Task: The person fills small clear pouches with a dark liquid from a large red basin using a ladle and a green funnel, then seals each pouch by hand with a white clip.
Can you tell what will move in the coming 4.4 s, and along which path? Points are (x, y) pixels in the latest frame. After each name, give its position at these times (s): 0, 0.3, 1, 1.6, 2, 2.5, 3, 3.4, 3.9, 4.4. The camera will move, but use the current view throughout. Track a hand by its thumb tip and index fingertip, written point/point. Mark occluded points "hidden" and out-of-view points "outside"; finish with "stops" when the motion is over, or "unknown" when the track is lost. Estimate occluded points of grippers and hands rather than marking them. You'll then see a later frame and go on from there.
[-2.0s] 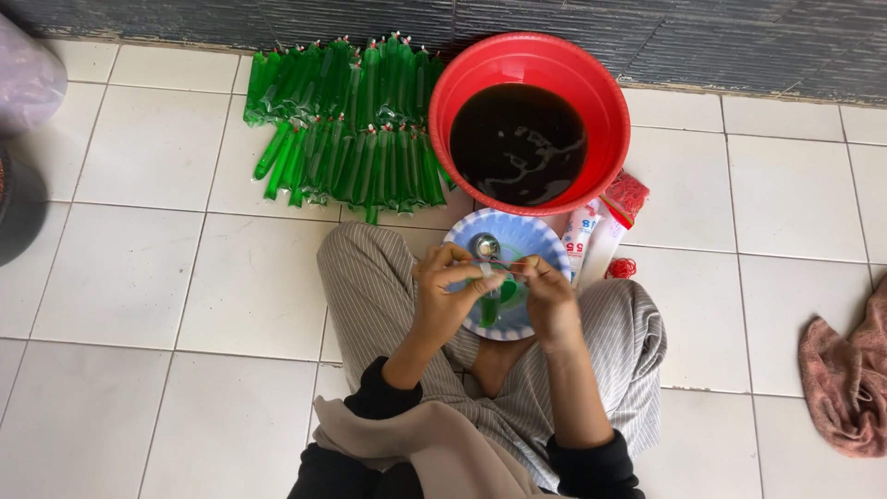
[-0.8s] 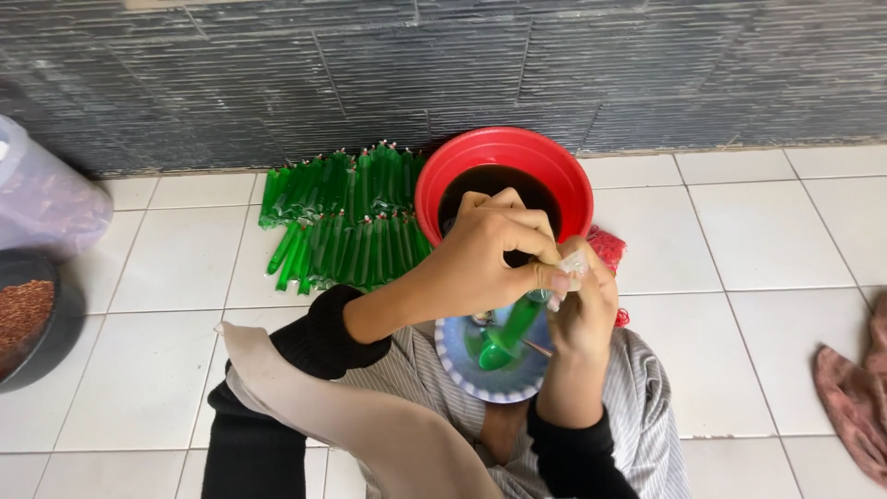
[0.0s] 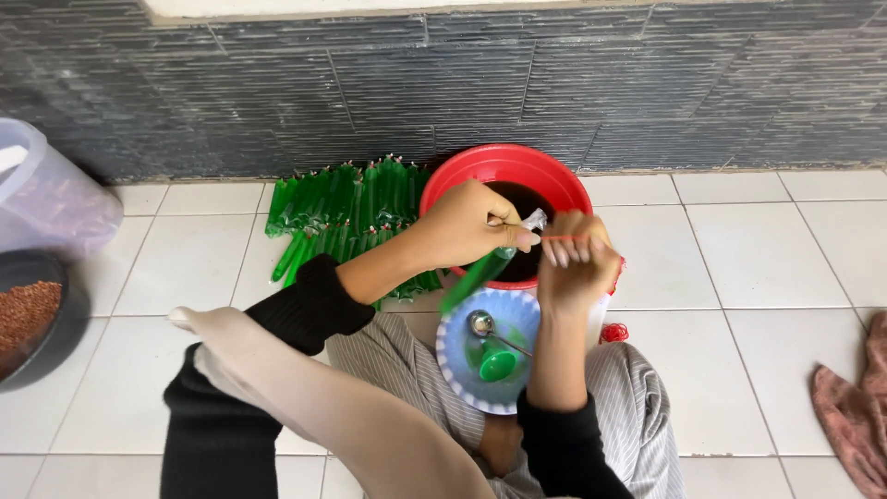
filled green pouch: (475, 277) (583, 296) (489, 303) (480, 307) (479, 341) (478, 377) (487, 341) stops
red rubber band: (557, 238) hidden hidden hidden hidden hidden (497, 320) hidden hidden hidden
left hand: (538, 242)/(526, 244) (569, 256)/(554, 262) (481, 284)/(481, 279) (485, 291)/(483, 290) (481, 314)/(476, 320) (481, 321)/(475, 339) (481, 310)/(472, 322) (511, 297)/(504, 300) (499, 305)/(498, 308) (510, 322)/(513, 313)
right hand: (599, 246)/(583, 259) (512, 282)/(503, 263) (464, 316)/(465, 307) (473, 312)/(471, 307) (475, 334)/(472, 338) (475, 344)/(475, 362) (517, 329)/(507, 313) (505, 317)/(500, 314) (504, 324)/(503, 323) (503, 322)/(498, 313)

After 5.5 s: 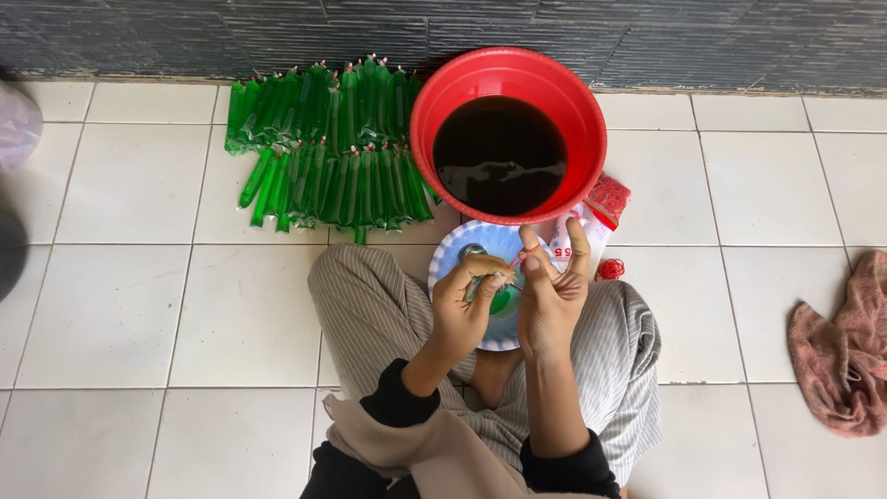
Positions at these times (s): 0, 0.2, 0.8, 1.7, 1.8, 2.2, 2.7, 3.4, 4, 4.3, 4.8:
filled green pouch: (493, 292) (491, 286) (470, 278) (431, 388) (431, 388) (436, 378) (416, 261) (358, 162) hidden hidden hidden
red rubber band: (517, 261) (526, 255) (490, 258) (399, 419) (399, 419) (400, 331) (402, 214) hidden hidden hidden hidden
small metal ladle: (477, 255) (477, 255) (477, 255) (477, 255) (477, 255) (477, 255) (477, 255) (477, 255) (477, 255) (522, 255) (517, 282)
left hand: (500, 268)/(513, 272) (504, 268)/(517, 267) (475, 261)/(476, 189) (441, 296)/(451, 287) (428, 322)/(435, 315) (429, 390)/(425, 376) (412, 274)/(407, 254) (370, 195)/(367, 167) (385, 205)/(392, 182) (514, 326)/(529, 305) (520, 325)/(547, 305)
right hand: (529, 260)/(572, 222) (526, 258)/(581, 223) (485, 264)/(500, 226) (514, 275)/(506, 269) (504, 309)/(492, 302) (454, 367)/(448, 367) (427, 263)/(423, 244) (382, 190)/(372, 163) (445, 262)/(433, 252) (548, 293)/(537, 283) (603, 232)/(602, 231)

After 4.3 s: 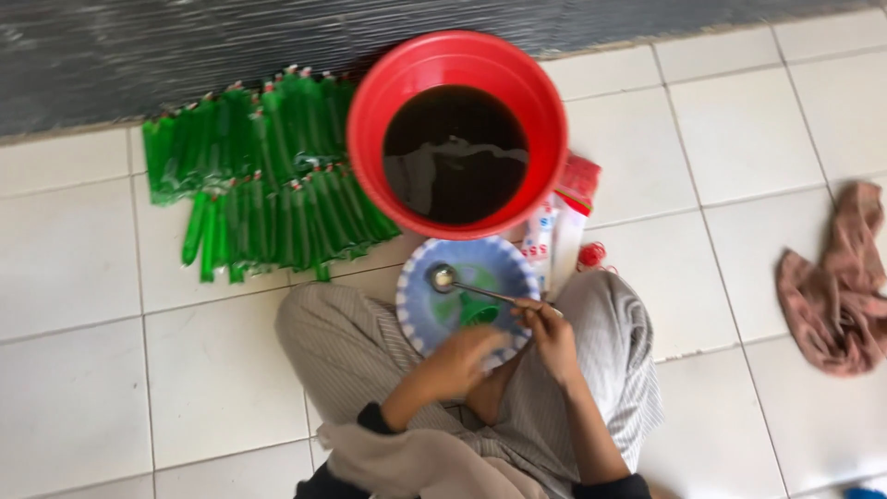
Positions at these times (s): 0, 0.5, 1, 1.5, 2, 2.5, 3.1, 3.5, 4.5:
green funnel: (477, 313) (477, 313) (477, 313) (477, 313) (477, 313) (477, 313) (477, 313) (482, 283) (523, 298)
clear plastic pouch: hidden hidden (563, 242) (484, 322) (464, 301) (389, 357) (397, 301) (411, 291) (475, 327)
clear plastic pouch: hidden hidden hidden hidden hidden (602, 246) (623, 251) stops
left hand: (498, 365)/(510, 340) (502, 384)/(528, 347) (497, 282)/(517, 256) (471, 243)/(490, 239) (469, 288)/(477, 284) (410, 321)/(413, 331) (391, 289)/(406, 293) (413, 282)/(415, 276) (495, 324)/(497, 298)
right hand: (529, 312)/(516, 304) (579, 219)/(577, 217) (570, 226)/(571, 227) (499, 320)/(494, 327) (503, 283)/(464, 297) (599, 234)/(587, 232) (491, 310)/(483, 301) (492, 275)/(491, 278) (530, 287)/(523, 280)

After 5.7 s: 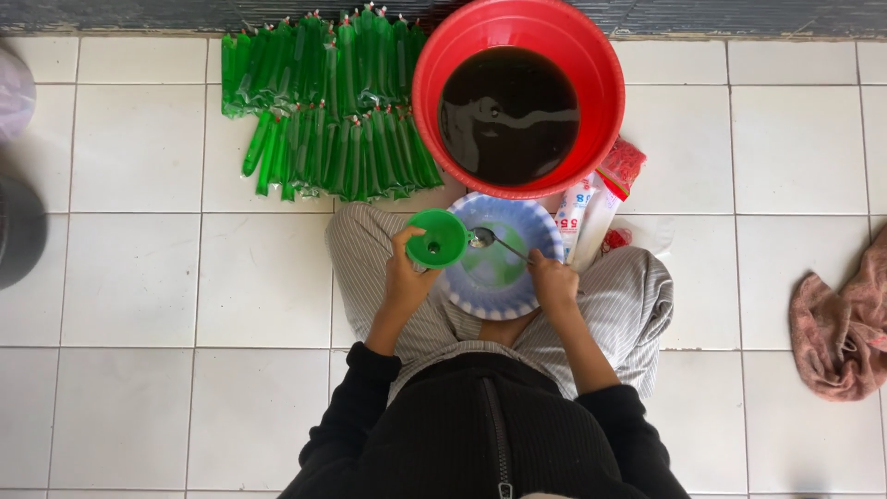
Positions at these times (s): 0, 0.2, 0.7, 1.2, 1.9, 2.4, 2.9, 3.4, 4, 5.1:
small metal ladle: (513, 251) (523, 229) (519, 248) (550, 155) (525, 176) (548, 223) (547, 236) (567, 183) (545, 175) (539, 191)
green funnel: (435, 240) (429, 227) (438, 222) (463, 212) (490, 228) (501, 221) (506, 206) (496, 181) stops
clear plastic pouch: hidden hidden hidden hidden (472, 247) (477, 239) (481, 231) (485, 223) (483, 223) (476, 229)
left hand: (441, 256)/(416, 231) (435, 240)/(412, 223) (448, 236)/(420, 219) (466, 239)/(455, 204) (491, 250)/(486, 203) (499, 236)/(481, 193) (503, 224)/(497, 178) (500, 205)/(493, 161) (500, 206)/(495, 163) (494, 207)/(484, 154)
right hand: (532, 271)/(533, 262) (549, 261)/(544, 248) (541, 291)/(530, 262) (574, 206)/(565, 186) (555, 191)/(550, 188) (585, 240)/(578, 231) (562, 267)/(568, 264) (578, 229)/(582, 220) (567, 178)/(568, 177) (578, 211)/(586, 200)

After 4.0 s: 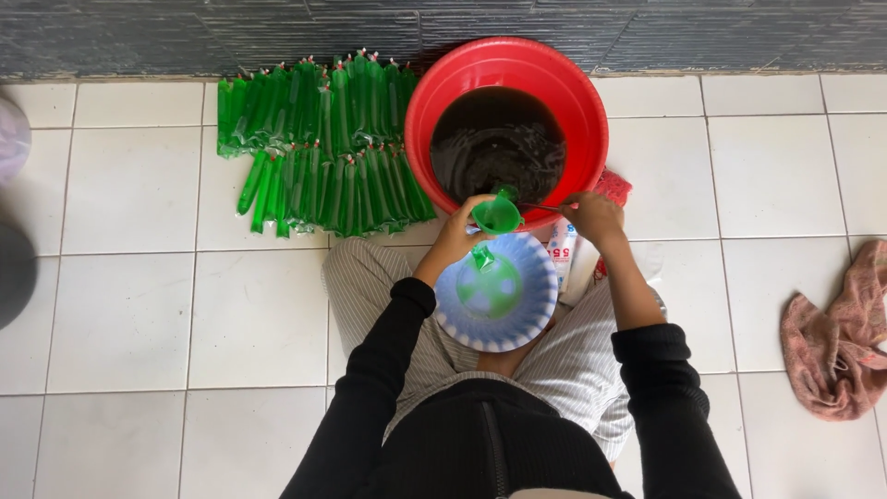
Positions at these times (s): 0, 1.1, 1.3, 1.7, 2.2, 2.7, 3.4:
small metal ladle: (541, 207) (540, 218) (538, 224) (535, 229) (540, 236) (545, 213) (534, 215)
green funnel: (496, 215) (492, 215) (491, 216) (490, 214) (499, 211) (493, 204) (480, 191)
left hand: (497, 237)/(491, 196) (491, 238)/(480, 187) (492, 238)/(483, 187) (492, 238)/(484, 187) (502, 236)/(496, 189) (497, 230)/(487, 178) (485, 214)/(468, 168)
right hand: (560, 207)/(562, 205) (574, 241)/(580, 230) (569, 251)/(575, 242) (563, 264)/(564, 253) (578, 274)/(577, 265) (590, 254)/(591, 246) (555, 223)/(550, 218)

